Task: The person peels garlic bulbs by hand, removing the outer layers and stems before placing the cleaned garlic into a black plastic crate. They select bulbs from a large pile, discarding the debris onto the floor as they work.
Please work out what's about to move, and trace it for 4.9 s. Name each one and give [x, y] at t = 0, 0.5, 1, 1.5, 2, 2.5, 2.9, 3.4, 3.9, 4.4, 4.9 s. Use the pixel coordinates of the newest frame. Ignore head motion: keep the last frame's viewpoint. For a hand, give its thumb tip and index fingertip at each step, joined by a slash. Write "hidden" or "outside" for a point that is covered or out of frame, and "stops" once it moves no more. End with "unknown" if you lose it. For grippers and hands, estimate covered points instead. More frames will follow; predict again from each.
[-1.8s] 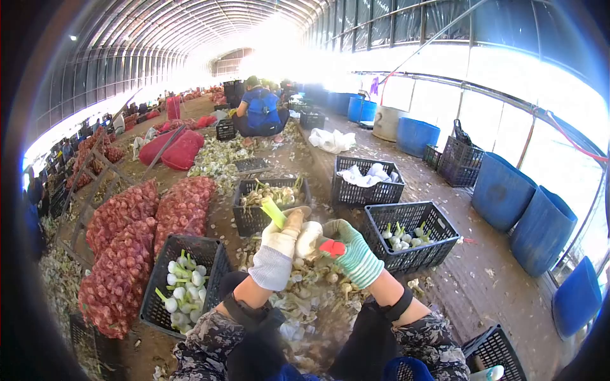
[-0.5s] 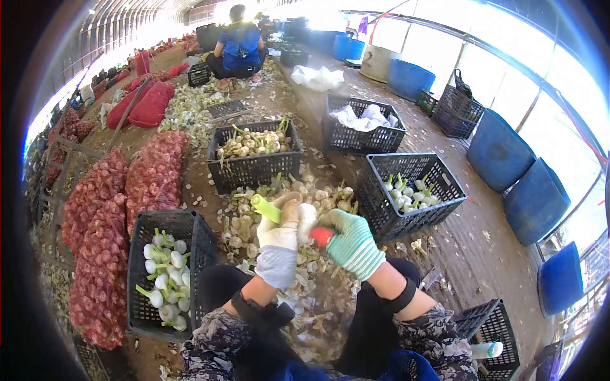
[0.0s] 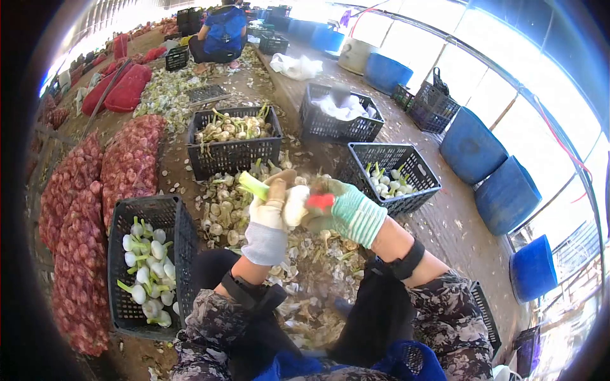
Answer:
garlic bulb with thick green stem: [295, 205] [274, 198] [280, 206] [273, 198] [248, 193] [254, 194] [272, 201] [280, 192] [277, 204] [222, 191] hidden
left hand: [276, 181]/[289, 174] [253, 173]/[274, 170] [269, 177]/[280, 182] [261, 171]/[280, 169] [231, 167]/[253, 162] [241, 171]/[256, 170] [264, 179]/[276, 184] [271, 170]/[278, 181] [273, 180]/[276, 193] [217, 172]/[213, 178] [233, 190]/[219, 186]
right hand: [314, 197]/[308, 186] [291, 207]/[286, 195] [288, 201]/[281, 185] [430, 110]/[427, 107] [263, 168]/[262, 169] [270, 194]/[273, 181] [283, 195]/[284, 182] [296, 185]/[297, 174] [290, 193]/[291, 181] [273, 205]/[273, 197] [266, 209]/[262, 205]

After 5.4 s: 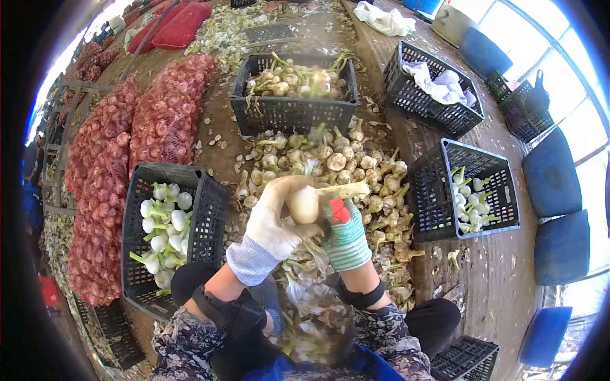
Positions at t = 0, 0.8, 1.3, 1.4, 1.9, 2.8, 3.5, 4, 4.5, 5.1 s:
garlic bulb with pale green stem: [305, 204] [316, 204] [312, 199] [311, 198] [330, 207] [334, 231] [343, 226] [339, 221] [335, 224] [310, 202]
left hand: [315, 232]/[301, 181] [324, 226]/[313, 177] [320, 219]/[309, 176] [313, 212]/[308, 176] [337, 213]/[327, 182] [336, 261]/[347, 209] [341, 247]/[342, 199] [337, 218]/[346, 187] [333, 200]/[337, 189] [287, 183]/[308, 179]
right hand: [327, 200]/[323, 193] [341, 214]/[336, 198] [330, 217]/[335, 196] [327, 217]/[333, 197] [343, 223]/[346, 205] [352, 240]/[353, 221] [373, 221]/[364, 214] [340, 246]/[349, 238] [351, 228]/[359, 199] [325, 247]/[347, 195]

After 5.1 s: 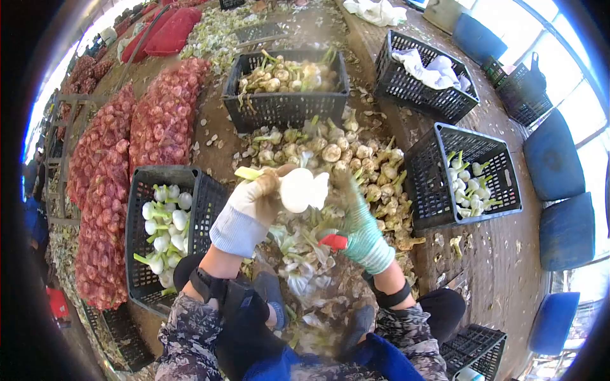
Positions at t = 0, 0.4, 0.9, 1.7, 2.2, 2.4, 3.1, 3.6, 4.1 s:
garlic bulb with pale green stem: [296, 190] [220, 183] hidden hidden hidden hidden hidden hidden hidden
garlic bulb with yellow-green stem: hidden hidden hidden [265, 183] [290, 190] [290, 189] [302, 195] [306, 209] [307, 208]
left hand: [272, 172]/[294, 168] [199, 166]/[199, 165] [214, 174]/[214, 166] [273, 195]/[266, 165] [305, 221]/[290, 159] [288, 194]/[286, 161] [309, 212]/[307, 171] [318, 232]/[312, 183] [319, 221]/[310, 183]
right hand: [316, 235]/[334, 181] [304, 292]/[302, 282] [264, 222]/[269, 199] [327, 182]/[342, 161] [312, 196]/[312, 184] [310, 198]/[309, 187] [345, 212]/[336, 210] [334, 208]/[334, 193] [331, 211]/[332, 204]

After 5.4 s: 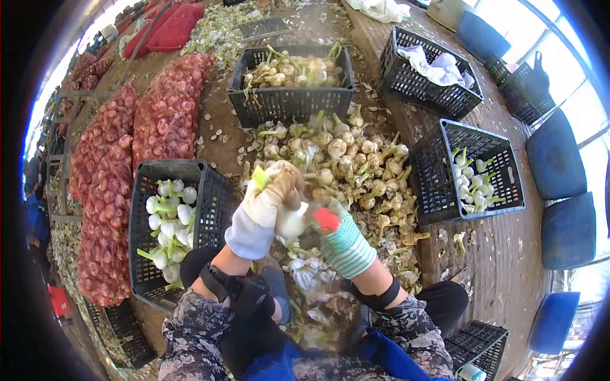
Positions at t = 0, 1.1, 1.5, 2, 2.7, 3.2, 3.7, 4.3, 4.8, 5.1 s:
garlic bulb with yellow-green stem: [290, 219] [287, 204] [269, 196] hidden hidden hidden hidden hidden hidden hidden
garlic bulb with long thin shoot: hidden hidden hidden hidden hidden hidden [308, 196] [314, 189] [314, 183] [318, 191]
left hand: [287, 170]/[296, 191] [278, 164]/[289, 173] [254, 156]/[266, 172] [253, 162]/[243, 155] [281, 177]/[281, 175] [295, 187]/[293, 183] [312, 197]/[308, 176] [321, 212]/[308, 171] [315, 191]/[309, 166] [312, 186]/[317, 175]
right hand: [306, 217]/[305, 208] [326, 204]/[331, 180] [308, 260]/[303, 250] [329, 225]/[337, 213] [316, 224]/[334, 216] [315, 231]/[326, 220] [342, 186]/[334, 179] [328, 196]/[331, 178] [329, 194]/[332, 174] [337, 202]/[337, 187]

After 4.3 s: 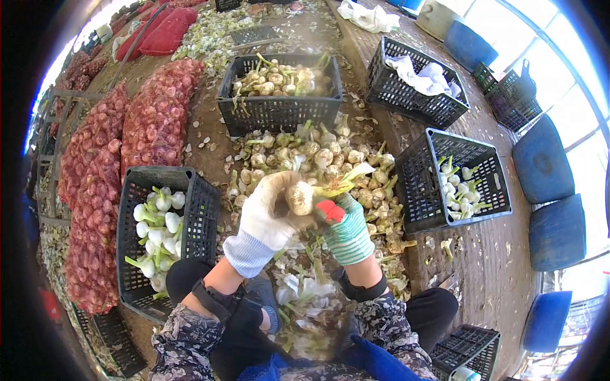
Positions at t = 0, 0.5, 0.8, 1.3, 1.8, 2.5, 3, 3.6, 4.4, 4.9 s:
garlic bulb with long thin shoot: [302, 198] [302, 192] [306, 200] [310, 207] [324, 204] [327, 221] [330, 222] [329, 221] [320, 209] [323, 219]
left hand: [309, 221]/[296, 180] [303, 200]/[297, 175] [300, 195]/[305, 184] [297, 194]/[312, 191] [325, 215]/[321, 187] [336, 245]/[332, 197] [330, 239]/[332, 196] [324, 232]/[329, 196] [320, 229]/[325, 188] [332, 246]/[332, 197]
right hand: [316, 205]/[318, 188] [317, 203]/[319, 183] [324, 211]/[324, 196] [325, 216]/[328, 201] [366, 218]/[353, 206] [338, 217]/[335, 208] [358, 230]/[341, 214] [353, 214]/[352, 208] [358, 221]/[356, 211] [344, 224]/[336, 216]

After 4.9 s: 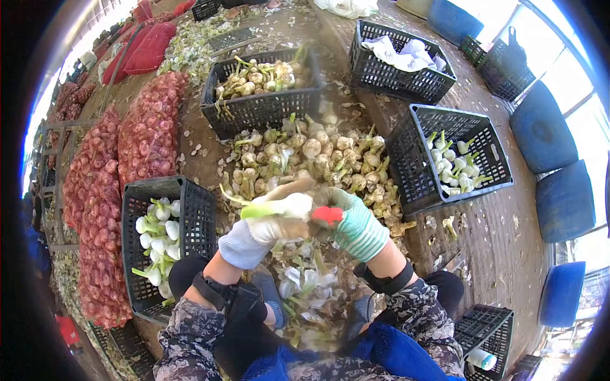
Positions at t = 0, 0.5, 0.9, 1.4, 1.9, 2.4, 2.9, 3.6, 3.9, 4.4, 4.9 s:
garlic bulb with long thin shoot: [295, 207] [295, 205] [297, 204] [278, 216] [269, 216] [277, 210] [278, 212] [282, 217] [269, 211] stops
left hand: [305, 233]/[306, 184] [305, 230]/[299, 181] [289, 224]/[303, 178] [268, 189]/[280, 184] [257, 185]/[273, 191] [261, 178]/[278, 186] [256, 175]/[279, 189] [260, 178]/[279, 191] [250, 176]/[269, 190] [249, 176]/[267, 185] [251, 177]/[266, 183]
right hand: [315, 210]/[311, 203] [326, 209]/[316, 204] [338, 194]/[332, 191] [315, 213]/[310, 201] [320, 197]/[317, 196] [309, 211]/[310, 198] [291, 223]/[299, 194] [301, 212]/[295, 209] [298, 232]/[298, 209] [293, 263]/[284, 253] [277, 248]/[279, 226]

